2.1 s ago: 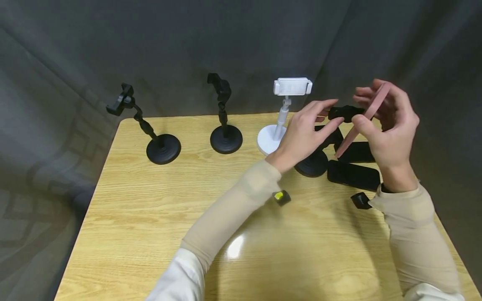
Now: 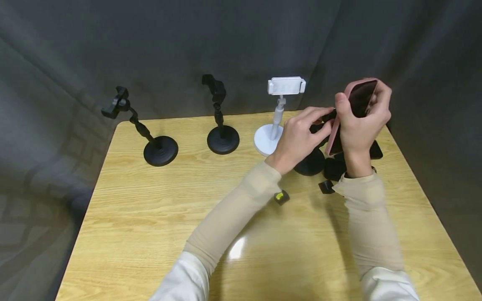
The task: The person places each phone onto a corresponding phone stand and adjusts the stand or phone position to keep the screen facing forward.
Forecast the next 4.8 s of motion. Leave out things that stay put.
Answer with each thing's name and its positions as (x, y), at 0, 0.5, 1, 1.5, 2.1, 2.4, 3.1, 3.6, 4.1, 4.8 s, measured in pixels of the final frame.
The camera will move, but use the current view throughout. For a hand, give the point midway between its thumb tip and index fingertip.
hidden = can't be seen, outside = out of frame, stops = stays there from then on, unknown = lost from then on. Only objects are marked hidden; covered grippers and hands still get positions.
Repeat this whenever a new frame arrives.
left hand: (337, 115) (335, 116) (336, 116) (336, 115) (338, 116) (336, 116) (336, 114) (334, 114) (332, 119) (305, 158)

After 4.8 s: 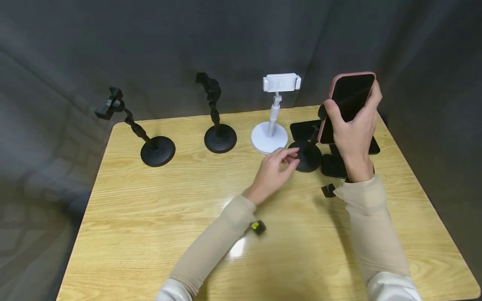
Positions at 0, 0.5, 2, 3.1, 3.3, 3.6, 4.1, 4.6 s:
left hand: (302, 156) (286, 168) (262, 162) (267, 152) unknown
right hand: (353, 86) (359, 106) (296, 158) (280, 156) (280, 157) unknown

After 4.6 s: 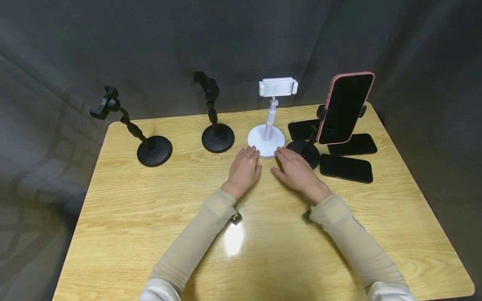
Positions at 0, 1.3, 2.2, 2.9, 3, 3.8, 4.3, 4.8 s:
white phone stand: (271, 117) (267, 128) (265, 133) stops
left hand: (262, 158) (258, 169) (257, 173) (257, 173) (257, 173) (256, 185) (252, 193) (244, 195)
right hand: (277, 160) (274, 168) (273, 172) (274, 172) (273, 173) (282, 178) (297, 176) (312, 172)

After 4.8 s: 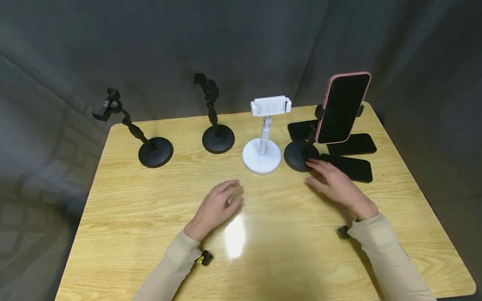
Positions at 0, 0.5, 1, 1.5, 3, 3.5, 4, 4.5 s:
black phone: (347, 168) (347, 168) (346, 168) (346, 168) (302, 185) (284, 186) (269, 188) (261, 190)
left hand: (244, 195) (244, 197) (243, 197) (245, 199) (253, 206) (256, 203) (261, 201) (263, 200)
right hand: (312, 172) (324, 167) (327, 167) (327, 165) (290, 185) (275, 186) (268, 186) (266, 183)

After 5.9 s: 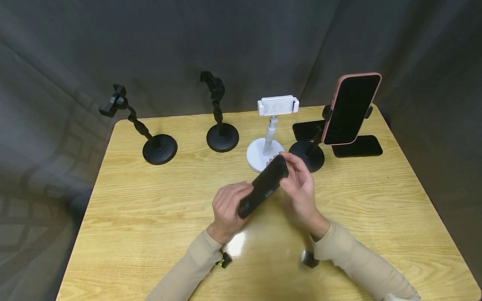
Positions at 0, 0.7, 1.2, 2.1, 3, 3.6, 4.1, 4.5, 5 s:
left hand: (255, 194) (257, 195) (255, 195) (260, 193) (265, 190) (267, 191) (269, 190) (271, 191) (272, 192)
right hand: (284, 166) (285, 165) (285, 160) (283, 170) (268, 182) (263, 183) (263, 182) (264, 182) (269, 178)

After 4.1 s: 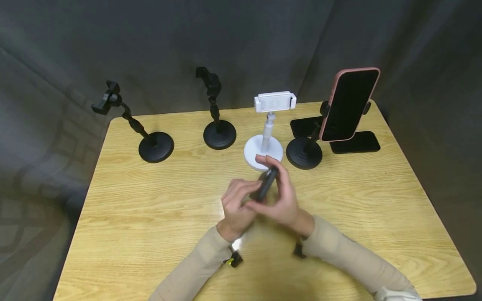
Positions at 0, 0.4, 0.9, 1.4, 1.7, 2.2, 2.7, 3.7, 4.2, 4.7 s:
black phone: (266, 186) (268, 184) (268, 183) (270, 186) (271, 186) (273, 179) (280, 163) (289, 125) (288, 113) (285, 108)
left hand: (266, 188) (268, 189) (270, 189) (275, 196) (275, 196) (275, 190) (274, 179) (257, 112) (267, 99) (266, 99)
right hand: (260, 180) (262, 180) (266, 176) (268, 177) (268, 177) (270, 169) (279, 149) (286, 105) (284, 91) (281, 86)

